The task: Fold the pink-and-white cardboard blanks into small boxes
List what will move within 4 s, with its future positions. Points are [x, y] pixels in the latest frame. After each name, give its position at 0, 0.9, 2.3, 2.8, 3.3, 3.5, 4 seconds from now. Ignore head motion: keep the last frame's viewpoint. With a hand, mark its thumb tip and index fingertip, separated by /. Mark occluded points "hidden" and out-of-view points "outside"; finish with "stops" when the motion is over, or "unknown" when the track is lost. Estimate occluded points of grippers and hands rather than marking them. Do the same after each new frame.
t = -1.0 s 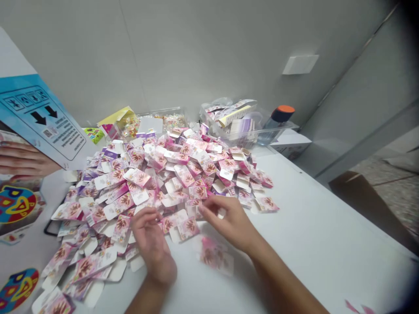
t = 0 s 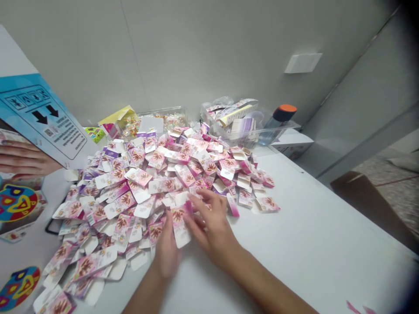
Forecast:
pink-and-white cardboard box blank: [181, 222] [182, 224] [185, 236] stops
left hand: [171, 211]/[182, 204] [175, 209]/[181, 204] [182, 217]/[186, 219] [179, 212]/[184, 213] [179, 211]/[184, 215] [181, 213]/[181, 216] [181, 210]/[188, 217]
right hand: [190, 217]/[186, 198] [183, 230]/[182, 217] [187, 228]/[181, 220] [186, 228]/[181, 215] stops

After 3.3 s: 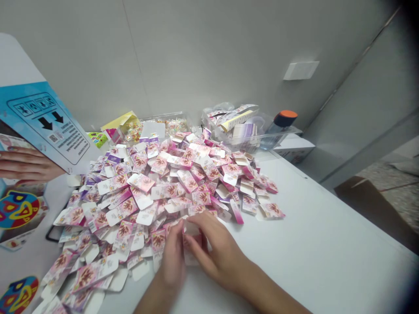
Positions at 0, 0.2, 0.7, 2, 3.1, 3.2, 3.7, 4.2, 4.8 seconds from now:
right hand: [191, 238]/[184, 226] [192, 236]/[185, 223] [190, 237]/[184, 223] [188, 238]/[183, 222] [189, 248]/[183, 231] [189, 247]/[182, 230] [190, 243]/[185, 225] [192, 238]/[187, 223] [190, 233]/[190, 242]

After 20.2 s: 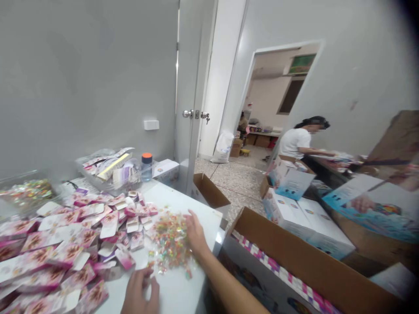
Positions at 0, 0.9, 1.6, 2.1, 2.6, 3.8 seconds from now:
handful of clear packets of colorful pieces: [171, 241] [173, 249] [174, 250] [173, 252] [172, 254] [161, 250]
left hand: [153, 278]/[151, 274] [152, 284]/[157, 275] [156, 281]/[160, 275] [153, 285]/[159, 279] [154, 282]/[160, 279] [152, 289]/[151, 298]
right hand: [187, 219]/[187, 211] [189, 218]/[187, 220] [187, 218]/[185, 220] unknown

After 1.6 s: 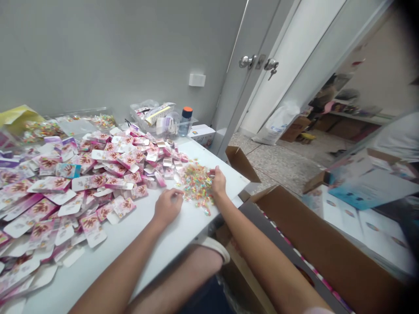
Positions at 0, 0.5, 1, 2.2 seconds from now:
handful of clear packets of colorful pieces: [196, 183] [195, 184] [194, 184] [187, 179]
left hand: [180, 196]/[183, 194] [177, 196]/[182, 196] [179, 195]/[182, 196] [177, 199]/[175, 202]

